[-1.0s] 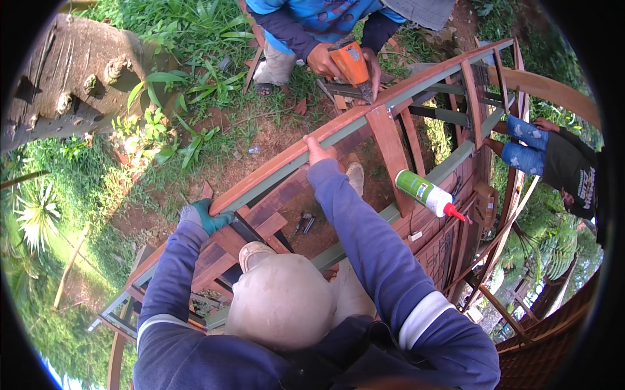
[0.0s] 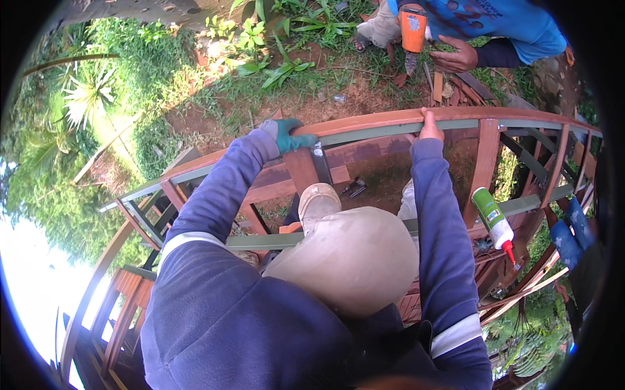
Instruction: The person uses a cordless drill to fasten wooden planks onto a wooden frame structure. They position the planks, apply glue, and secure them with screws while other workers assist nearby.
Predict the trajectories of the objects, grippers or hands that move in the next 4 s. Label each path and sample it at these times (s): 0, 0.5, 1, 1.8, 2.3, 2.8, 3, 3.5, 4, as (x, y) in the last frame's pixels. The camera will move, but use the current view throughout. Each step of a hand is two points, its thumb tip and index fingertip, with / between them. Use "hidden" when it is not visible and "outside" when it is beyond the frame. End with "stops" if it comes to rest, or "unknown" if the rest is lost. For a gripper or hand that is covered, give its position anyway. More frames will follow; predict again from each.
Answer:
left hand: (311, 139)/(297, 131) (270, 140)/(258, 130) (311, 237)/(316, 233) (321, 368)/(319, 349) (319, 367)/(291, 349) (312, 365)/(301, 349) (313, 369)/(307, 356) (333, 359)/(331, 344) (246, 253)/(257, 250)
right hand: (423, 105)/(421, 113) (430, 103)/(424, 104) (424, 77)/(411, 78) (392, 102)/(398, 100) (352, 156)/(323, 132) (361, 164)/(340, 135) (344, 164)/(336, 146) (373, 217)/(372, 194) (221, 174)/(207, 158)

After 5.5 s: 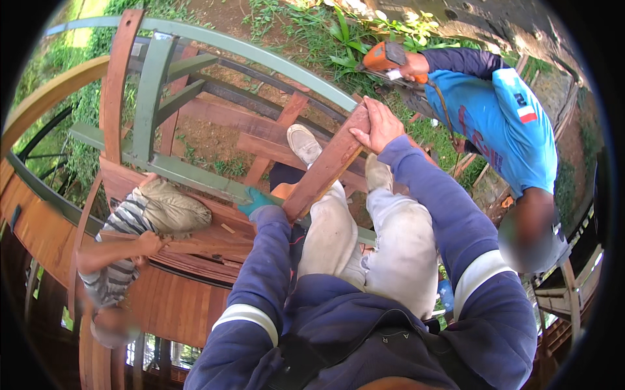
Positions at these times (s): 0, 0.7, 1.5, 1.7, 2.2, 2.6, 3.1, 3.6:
left hand: (249, 187)/(244, 198) (310, 73)/(300, 68) (350, 70)/(328, 65) (352, 70)/(331, 66) (349, 69)/(330, 70) (358, 78)/(338, 83) (354, 82)/(333, 81) (345, 82)/(327, 85)
right hand: (351, 131)/(366, 97) (355, 128)/(376, 106) (350, 132)/(366, 118) (352, 131)/(368, 119) (354, 133)/(370, 121) (363, 137)/(376, 125) (355, 141)/(373, 128) (350, 142)/(364, 128)

